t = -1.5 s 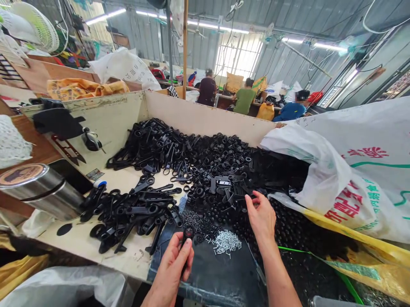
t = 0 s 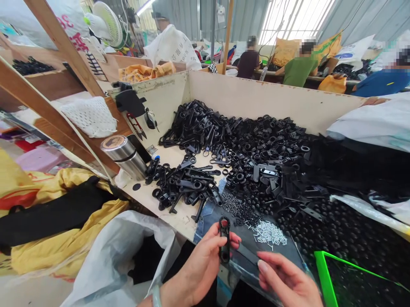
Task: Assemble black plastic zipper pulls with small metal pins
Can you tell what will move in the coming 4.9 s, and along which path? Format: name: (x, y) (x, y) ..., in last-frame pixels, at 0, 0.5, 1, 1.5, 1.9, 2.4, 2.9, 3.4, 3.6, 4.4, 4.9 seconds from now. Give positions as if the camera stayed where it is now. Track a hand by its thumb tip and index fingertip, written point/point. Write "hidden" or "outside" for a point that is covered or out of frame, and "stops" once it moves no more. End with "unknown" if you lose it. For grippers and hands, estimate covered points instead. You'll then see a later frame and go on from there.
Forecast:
black plastic ring-ended pull body: (224, 239) (231, 237) (231, 238) (232, 239) (232, 242) (231, 245) (241, 253) (248, 257) (241, 254) (256, 251) (255, 255)
flat black plastic cover plate: (249, 254) (236, 246) (237, 250) (238, 251) (235, 254) (234, 260) (237, 256) (244, 262) (236, 257) hidden hidden
left hand: (228, 240)/(232, 231) (237, 240)/(237, 233) (237, 237)/(239, 232) (238, 237)/(243, 239) (235, 238)/(243, 241) (237, 241)/(240, 236) (240, 257)/(242, 260) (243, 251)/(257, 245) (236, 248)/(255, 248) (252, 254)/(260, 248) (253, 256)/(258, 253)

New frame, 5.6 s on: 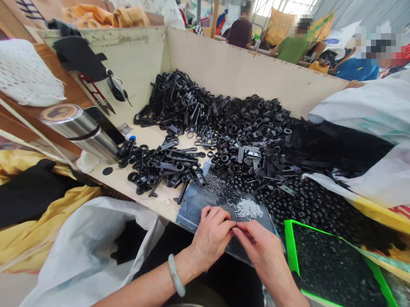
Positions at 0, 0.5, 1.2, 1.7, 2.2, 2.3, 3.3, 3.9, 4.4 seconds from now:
grey electric screwdriver: (378, 294) (378, 294) (378, 294) (378, 294) hidden hidden outside (320, 249) (313, 239)
right hand: (236, 228)/(234, 229) (235, 230)/(233, 230) (240, 215)/(234, 217) (250, 235)/(247, 235) (242, 230)/(240, 233) (241, 228)/(240, 234) (343, 264)/(346, 259) (276, 220)/(282, 221) (267, 216)/(273, 219)

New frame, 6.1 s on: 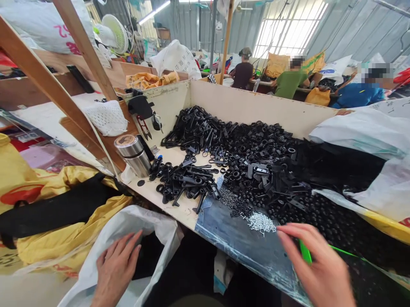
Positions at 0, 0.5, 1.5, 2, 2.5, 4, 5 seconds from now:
tiny dark metal spring: hidden hidden (230, 223) (230, 236) (222, 233) (231, 226) hidden
left hand: (138, 243)/(143, 231) (216, 208)/(218, 211) (228, 220)/(228, 231) (231, 233)/(231, 241) (225, 232)/(224, 240) (234, 223)/(233, 233) (227, 239)/(225, 236)

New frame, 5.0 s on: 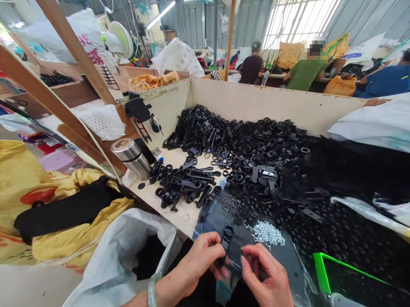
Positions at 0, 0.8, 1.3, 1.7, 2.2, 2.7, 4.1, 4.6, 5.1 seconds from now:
black plastic ring-ended pull body: (225, 244) (228, 255) (228, 258) (228, 258) (227, 258) (227, 259) (225, 248) (229, 239) (235, 244)
flat black plastic cover plate: hidden hidden hidden hidden hidden hidden hidden (298, 203) (238, 256)
left hand: (225, 255)/(223, 251) (228, 272)/(232, 250) (226, 276)/(231, 259) (225, 275)/(230, 257) (225, 280)/(231, 258) (225, 282)/(229, 257) (234, 244)/(234, 244) (240, 236)/(239, 236) (232, 228)/(244, 241)
right hand: (242, 258)/(241, 253) (235, 261)/(232, 256) (235, 265)/(230, 259) (236, 266)/(229, 260) (236, 264)/(232, 265) (236, 258)/(232, 265) (309, 221)/(306, 211) (317, 211)/(312, 205) (248, 268)/(236, 257)

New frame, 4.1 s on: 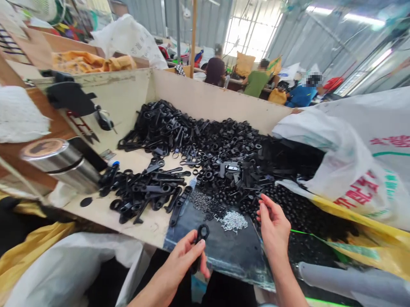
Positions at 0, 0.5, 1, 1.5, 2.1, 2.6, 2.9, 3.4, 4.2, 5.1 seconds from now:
black plastic ring-ended pull body: (200, 246) (203, 236) (209, 239) (205, 242) (205, 243) (212, 255) (211, 260) (213, 263) (211, 253) (198, 234)
flat black plastic cover plate: hidden (256, 191) (212, 249) (206, 254) (204, 255) (208, 269) (209, 274) (207, 275) (202, 259) (200, 244)
left hand: (209, 239)/(208, 239) (213, 230)/(212, 230) (205, 225)/(217, 233) (211, 237)/(210, 239) (208, 234)/(213, 239) (215, 249)/(223, 252) (220, 267)/(226, 258) (220, 285)/(224, 270) (215, 260)/(222, 257) (201, 235)/(207, 230)
right hand: (264, 204)/(262, 195) (269, 194)/(266, 190) (222, 257)/(211, 251) (219, 262)/(207, 256) (223, 270)/(214, 259) (214, 247)/(208, 243) (212, 253)/(209, 247) (207, 262)/(199, 250) (213, 256)/(209, 251) (210, 243)/(198, 245)

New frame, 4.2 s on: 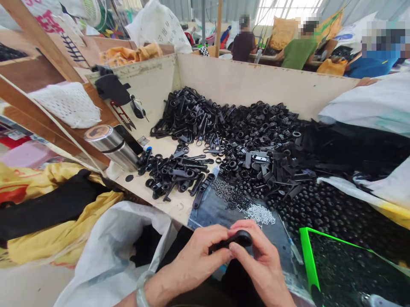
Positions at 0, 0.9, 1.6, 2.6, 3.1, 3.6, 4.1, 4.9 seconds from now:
black plastic ring-ended pull body: (232, 241) (219, 221) (230, 227) (238, 228) (236, 228) (233, 229) (233, 231) hidden
flat black plastic cover plate: (222, 245) (221, 230) (228, 227) hidden hidden hidden hidden hidden
small round black cap: hidden hidden hidden (268, 218) (255, 227) (239, 228) (239, 229) hidden
left hand: (236, 250)/(243, 248) (222, 222)/(228, 218) (227, 208)/(230, 209) (238, 231)/(245, 224) (236, 231)/(241, 228) (233, 231)/(240, 227) (232, 233)/(242, 228) (237, 231)/(241, 230)
right hand: (234, 245)/(230, 239) (231, 232)/(218, 231) (238, 233)/(234, 232) (272, 222)/(269, 214) (259, 231)/(257, 223) (241, 234)/(241, 227) (241, 236)/(239, 229) (245, 211)/(238, 205)

